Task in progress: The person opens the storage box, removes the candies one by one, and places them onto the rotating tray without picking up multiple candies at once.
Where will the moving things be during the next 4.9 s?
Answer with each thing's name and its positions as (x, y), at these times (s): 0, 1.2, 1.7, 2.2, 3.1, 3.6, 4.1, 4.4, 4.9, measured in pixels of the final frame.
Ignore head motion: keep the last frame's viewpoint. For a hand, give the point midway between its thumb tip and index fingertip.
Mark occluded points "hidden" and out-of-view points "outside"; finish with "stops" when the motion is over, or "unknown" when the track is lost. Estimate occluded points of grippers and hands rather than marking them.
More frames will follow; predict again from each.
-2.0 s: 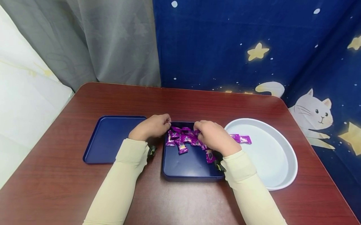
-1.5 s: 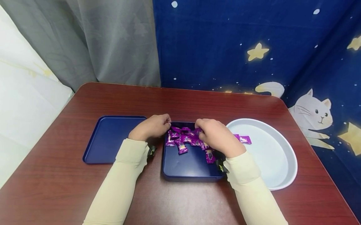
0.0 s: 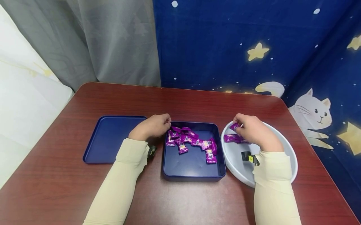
right hand: (233, 127) (233, 132) (234, 131) (228, 128) (201, 134) (194, 139) (193, 143) stops

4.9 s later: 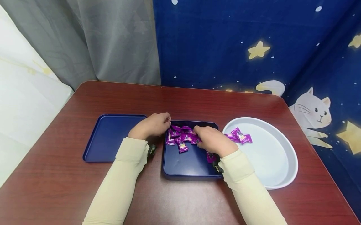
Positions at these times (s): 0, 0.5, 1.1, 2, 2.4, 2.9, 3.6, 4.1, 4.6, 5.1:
purple wrapped candy: (196, 139) (195, 137) (197, 134) (201, 130) (209, 129) (222, 127) (242, 126) (245, 130) (245, 131) (247, 133)
right hand: (192, 140) (192, 138) (194, 137) (198, 133) (206, 132) (220, 129) (239, 128) (242, 132) stops

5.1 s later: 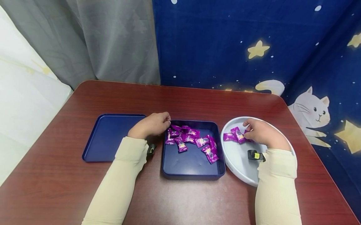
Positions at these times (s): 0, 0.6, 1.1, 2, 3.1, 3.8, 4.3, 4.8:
purple wrapped candy: (247, 134) (254, 139) stops
right hand: (241, 132) (241, 129) (239, 127) (219, 126) (196, 135) (193, 140) stops

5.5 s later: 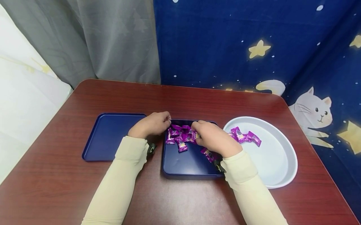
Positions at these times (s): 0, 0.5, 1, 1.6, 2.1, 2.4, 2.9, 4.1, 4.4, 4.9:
purple wrapped candy: (196, 136) (196, 133) (202, 129) (214, 127) (228, 126) (237, 126) (242, 130) (246, 134) stops
right hand: (191, 136) (192, 132) (198, 129) (210, 127) (225, 127) (233, 126) (238, 132) (240, 130) (240, 128) (237, 125)

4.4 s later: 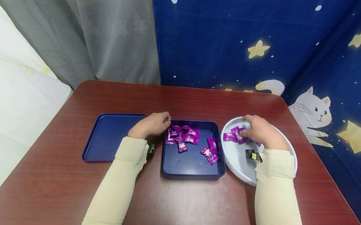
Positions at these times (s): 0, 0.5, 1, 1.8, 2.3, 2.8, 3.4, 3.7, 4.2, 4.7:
right hand: (239, 127) (236, 125) (227, 124) (198, 133) (192, 137) (187, 140) (186, 145) (188, 145) stops

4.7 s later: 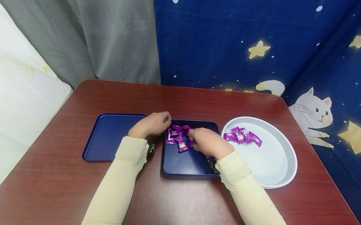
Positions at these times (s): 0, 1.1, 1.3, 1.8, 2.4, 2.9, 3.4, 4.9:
purple wrapped candy: (192, 142) (194, 140) (194, 140) (196, 138) (201, 133) (213, 128) (232, 125) (238, 130)
right hand: (189, 144) (190, 141) (191, 141) (193, 139) (198, 135) (211, 130) (230, 125) (239, 129)

